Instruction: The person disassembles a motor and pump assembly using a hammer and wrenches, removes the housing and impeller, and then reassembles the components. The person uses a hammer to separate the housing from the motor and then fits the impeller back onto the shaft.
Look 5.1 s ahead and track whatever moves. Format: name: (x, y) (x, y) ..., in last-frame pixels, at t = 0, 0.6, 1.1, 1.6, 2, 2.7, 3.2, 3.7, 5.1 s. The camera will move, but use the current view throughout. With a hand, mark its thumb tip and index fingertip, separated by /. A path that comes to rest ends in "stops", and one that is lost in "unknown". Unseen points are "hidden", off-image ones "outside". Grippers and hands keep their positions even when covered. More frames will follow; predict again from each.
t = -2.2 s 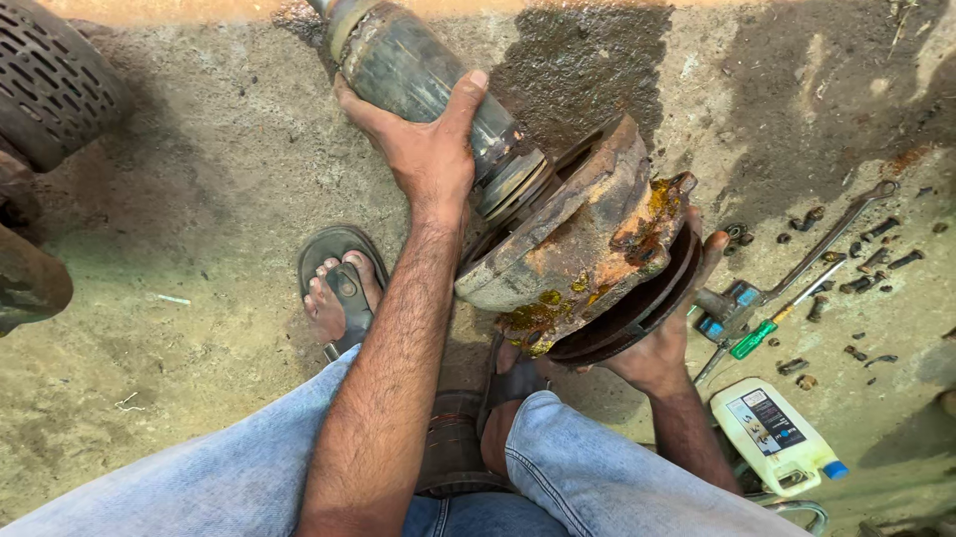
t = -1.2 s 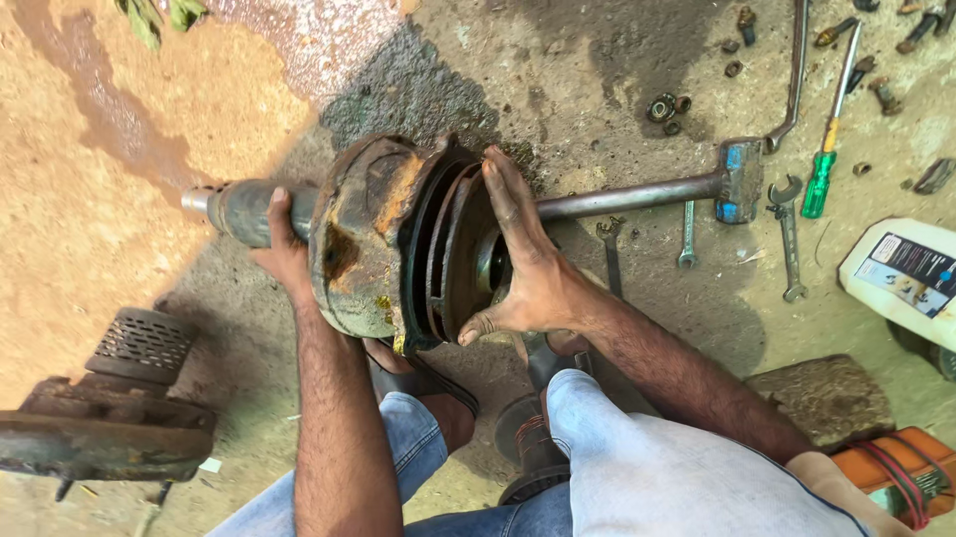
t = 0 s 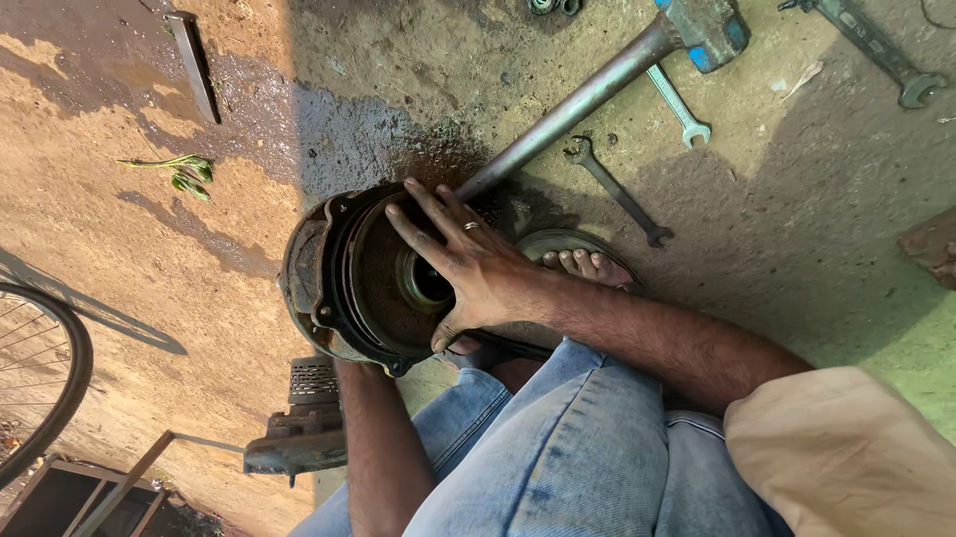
rusty pump rotor assembly with housing and impeller: (373, 276) (382, 283) (369, 282) (318, 247) (286, 227) (289, 198) (251, 191) (253, 191) (258, 209)
left hand: (310, 248)/(348, 224) (326, 259)/(358, 237) (305, 265)/(335, 247) (275, 260)/(260, 259) (279, 248)/(265, 223) (359, 249)/(292, 226) (346, 244)/(289, 239) (325, 260)/(312, 208) (309, 255)/(246, 212)
right hand: (443, 354)/(395, 209) (449, 348)/(392, 197) (437, 344)/(388, 208) (388, 353)/(316, 279) (294, 244)/(243, 135) (303, 192)/(219, 109) (261, 183)/(137, 115) (227, 198)/(115, 114) (265, 285)/(211, 169)

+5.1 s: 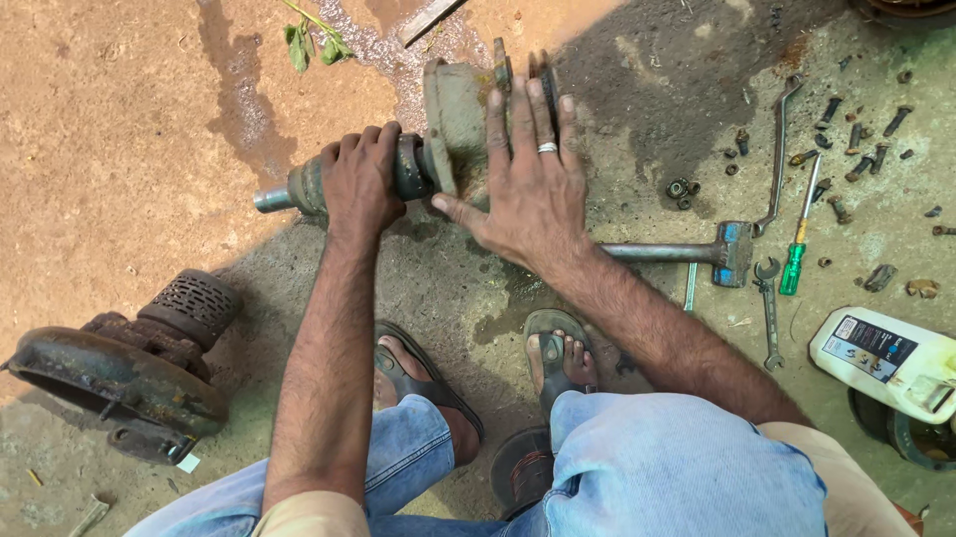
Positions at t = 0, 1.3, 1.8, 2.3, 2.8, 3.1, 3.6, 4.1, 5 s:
rusty pump rotor assembly with housing and impeller: (448, 142) (438, 160) (480, 179) (479, 178) (475, 142) (443, 146) (445, 187) (449, 218) (463, 211)
left hand: (394, 204)/(395, 130) (406, 195)/(387, 131) (393, 180)/(408, 140) (399, 176)/(417, 134) (397, 162)/(401, 100) (376, 179)/(373, 119) (370, 235)/(378, 182) (400, 239)/(398, 200) (396, 204)/(399, 186)
right hand: (441, 200)/(504, 94) (540, 224)/(551, 95) (558, 260)/(562, 130) (560, 248)/(565, 117) (703, 244)/(731, 112) (683, 252)/(694, 139) (556, 278)/(569, 143) (528, 293)/(542, 146) (528, 303)/(577, 156)

